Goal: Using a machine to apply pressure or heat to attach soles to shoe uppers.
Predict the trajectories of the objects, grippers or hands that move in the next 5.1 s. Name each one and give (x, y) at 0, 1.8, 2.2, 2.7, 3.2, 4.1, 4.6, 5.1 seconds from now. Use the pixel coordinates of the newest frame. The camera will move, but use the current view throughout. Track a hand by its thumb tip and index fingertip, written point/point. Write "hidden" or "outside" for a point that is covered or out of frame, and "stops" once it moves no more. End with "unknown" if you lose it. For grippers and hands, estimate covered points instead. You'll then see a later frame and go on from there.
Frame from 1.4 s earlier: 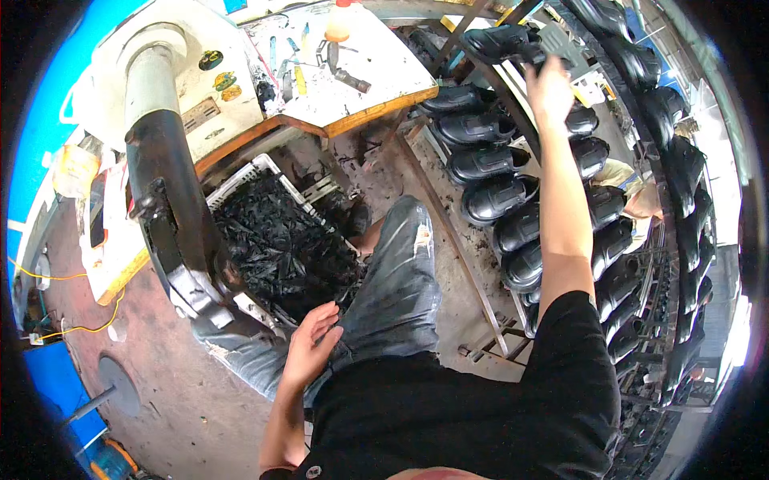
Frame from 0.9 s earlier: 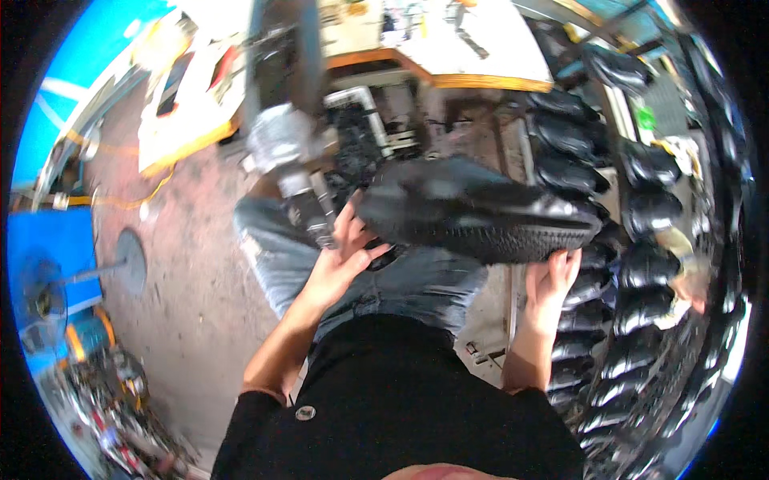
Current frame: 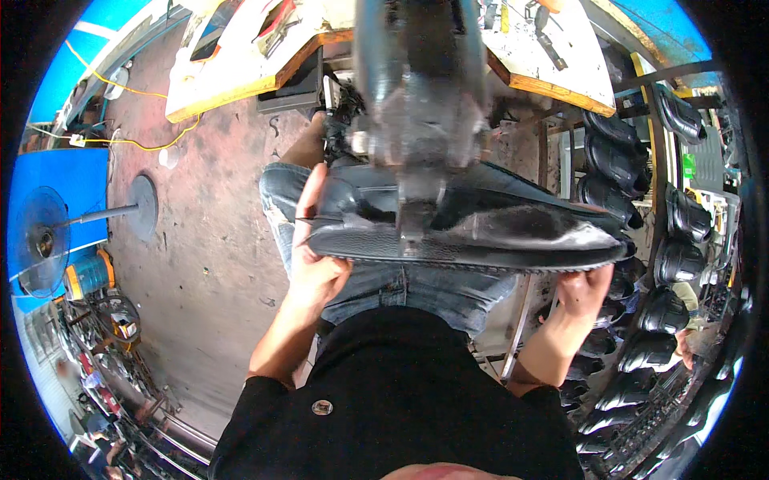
black leather shoe: (463, 226) (447, 220) (458, 216) (391, 222) (409, 238) (414, 233) (427, 229) (435, 227)
left hand: (348, 264)/(323, 176) (389, 266)/(379, 191) (350, 237)/(340, 188) (274, 228)/(256, 189) (383, 265)/(390, 183) (385, 277)/(359, 228) (406, 278)/(376, 209) (410, 278)/(388, 229)
right hand: (559, 272)/(584, 207) (493, 239)/(513, 171) (549, 262)/(584, 167) (464, 279)/(504, 178) (419, 270)/(431, 167) (435, 272)/(449, 210) (445, 270)/(467, 206) (468, 269)/(486, 211)

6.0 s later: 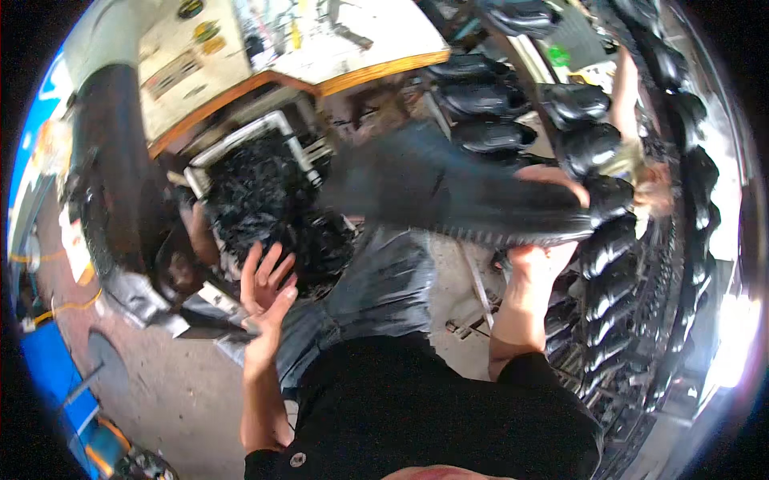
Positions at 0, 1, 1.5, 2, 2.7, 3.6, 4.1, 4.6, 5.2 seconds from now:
black leather shoe: (457, 190) (553, 51) stops
black leather shoe: (574, 103) (588, 104) (603, 117) (373, 248) (348, 252) (287, 285) (291, 273) (332, 248) (347, 236)
left hand: (295, 290)/(265, 248) (332, 291)/(326, 261) (337, 292)/(332, 261) (317, 319)/(263, 248) (266, 341)/(220, 279) (290, 317)/(239, 262) (290, 322)/(258, 275) (286, 323)/(265, 261) (266, 305)/(263, 278)
right hand: (504, 252)/(546, 171) (583, 112)/(607, 109) (612, 125)/(637, 139) (505, 227)/(476, 188) (456, 242)/(453, 180) (303, 303)/(283, 246) (314, 298)/(305, 220) (395, 248)/(382, 179) (460, 242)/(459, 118)

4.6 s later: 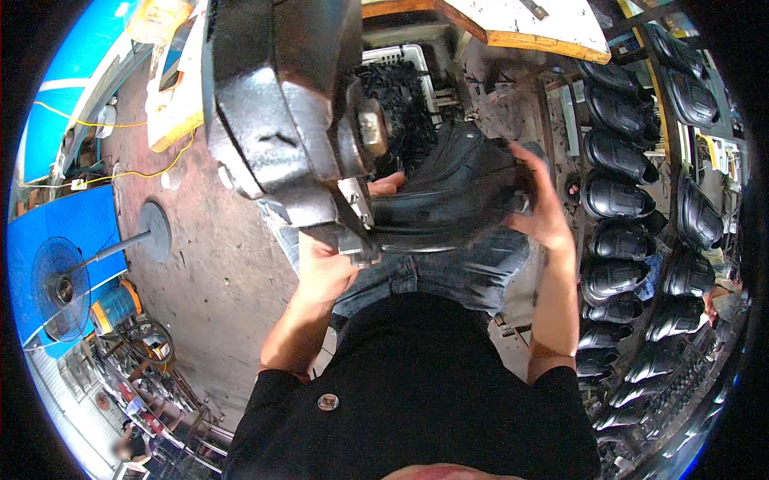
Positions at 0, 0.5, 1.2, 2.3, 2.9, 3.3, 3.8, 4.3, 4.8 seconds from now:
black leather shoe: (445, 198) (465, 191) (364, 215) (389, 229) (415, 213) (454, 209) (512, 223) (718, 161) (701, 154)
black leather shoe: (698, 214) (698, 214) (698, 214) (698, 214) (698, 214) (698, 214) (698, 214) (698, 214) (714, 241)
left hand: (381, 259)/(379, 185) (354, 232)/(360, 203) (245, 239)/(268, 212) (388, 281)/(339, 184) (405, 273)/(361, 183) (405, 259)/(361, 181) (391, 235)/(378, 178) (412, 253)/(416, 207) (418, 254)/(423, 218)
right hand: (500, 221)/(512, 149) (579, 244)/(610, 123) (451, 293)/(481, 155) (409, 263)/(431, 185) (454, 252)/(462, 181) (523, 246)/(549, 171) (558, 291)/(597, 244) (680, 153)/(699, 140) (709, 249)/(733, 260)

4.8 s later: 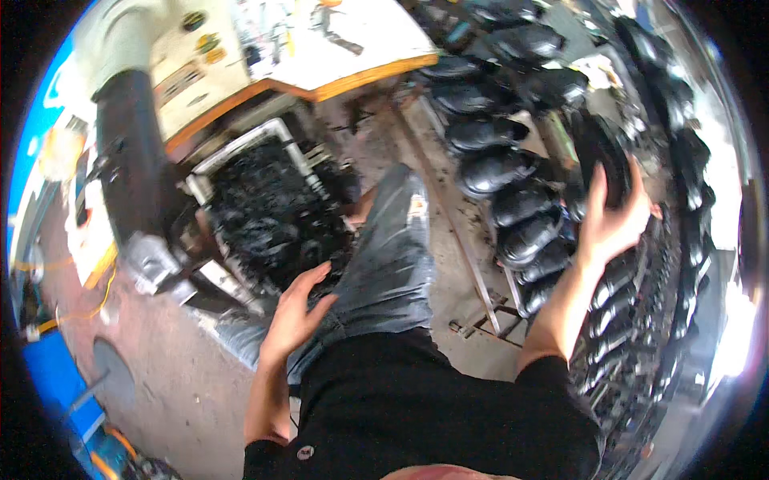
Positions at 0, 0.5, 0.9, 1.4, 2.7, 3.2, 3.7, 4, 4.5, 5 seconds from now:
black leather shoe: (601, 158) (370, 243) (378, 241) (278, 266) (296, 268) (321, 241) (303, 259) (250, 284) (262, 292) (289, 284)
left hand: (334, 299)/(327, 267) (324, 320)/(269, 252) (314, 327)/(260, 264) (216, 333)/(175, 288) (297, 315)/(266, 261) (279, 314)/(250, 253) (231, 313)/(223, 270) (192, 336)/(176, 301) (285, 317)/(240, 242) (307, 328)/(245, 261)
right hand: (602, 168)/(634, 161) (500, 215)/(472, 180) (531, 198)/(504, 160) (379, 272)/(385, 184) (323, 297)/(316, 219) (412, 245)/(400, 165) (410, 269)/(391, 148) (337, 301)/(317, 204) (305, 308)/(262, 233) (327, 304)/(321, 230)

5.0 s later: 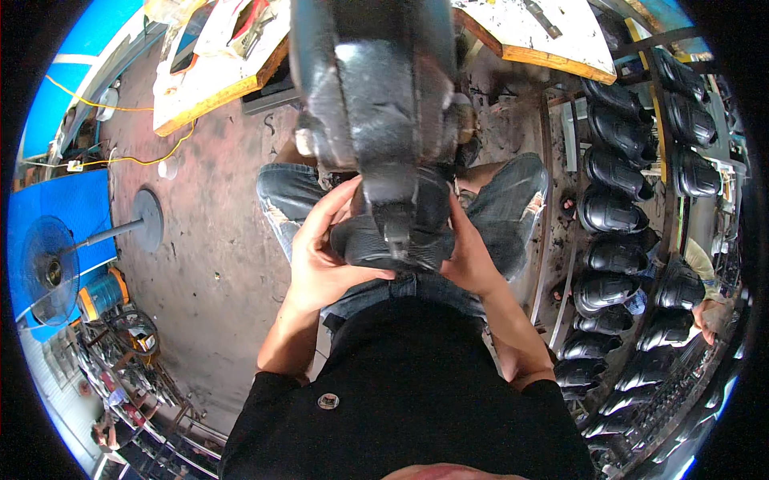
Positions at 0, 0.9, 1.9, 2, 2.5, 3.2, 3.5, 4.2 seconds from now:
black leather shoe: (394, 228) (429, 214) (487, 216) (515, 223) (694, 223) stops
black leather shoe: (679, 284) (679, 284) (679, 284) (679, 284) (679, 284) (657, 309) (501, 213) (431, 200)
left hand: (394, 281)/(355, 185) (411, 262)/(384, 194) (398, 267)/(396, 221) (403, 262)/(410, 210) (433, 248)/(445, 218) (452, 271)/(462, 216) (420, 270)/(390, 175) (314, 254)/(270, 185)
right hand: (413, 261)/(441, 185) (460, 254)/(477, 174) (578, 302)/(635, 206) (574, 286)/(606, 231) (670, 239)/(693, 233) (662, 362)/(691, 356) (600, 263)/(601, 216) (526, 230)/(550, 165)

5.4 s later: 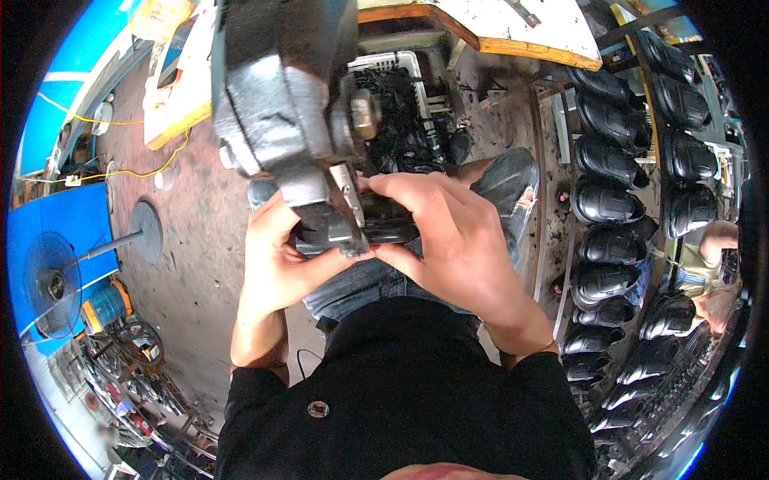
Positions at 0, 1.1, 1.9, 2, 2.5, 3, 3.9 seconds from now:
black leather shoe: (367, 222) (435, 198) (429, 217) (402, 221) (342, 210) (377, 222) (404, 207)
left hand: (363, 246)/(351, 203) (371, 246)/(363, 198) (295, 225)/(305, 183) (272, 238)/(277, 189) (338, 268)/(275, 178) (363, 256)/(334, 188) (396, 259)/(366, 204)
right hand: (372, 250)/(379, 175) (495, 224)/(509, 142) (541, 220)/(588, 135) (486, 272)/(547, 143) (392, 273)/(418, 147) (381, 274)/(393, 138) (434, 251)/(442, 186)

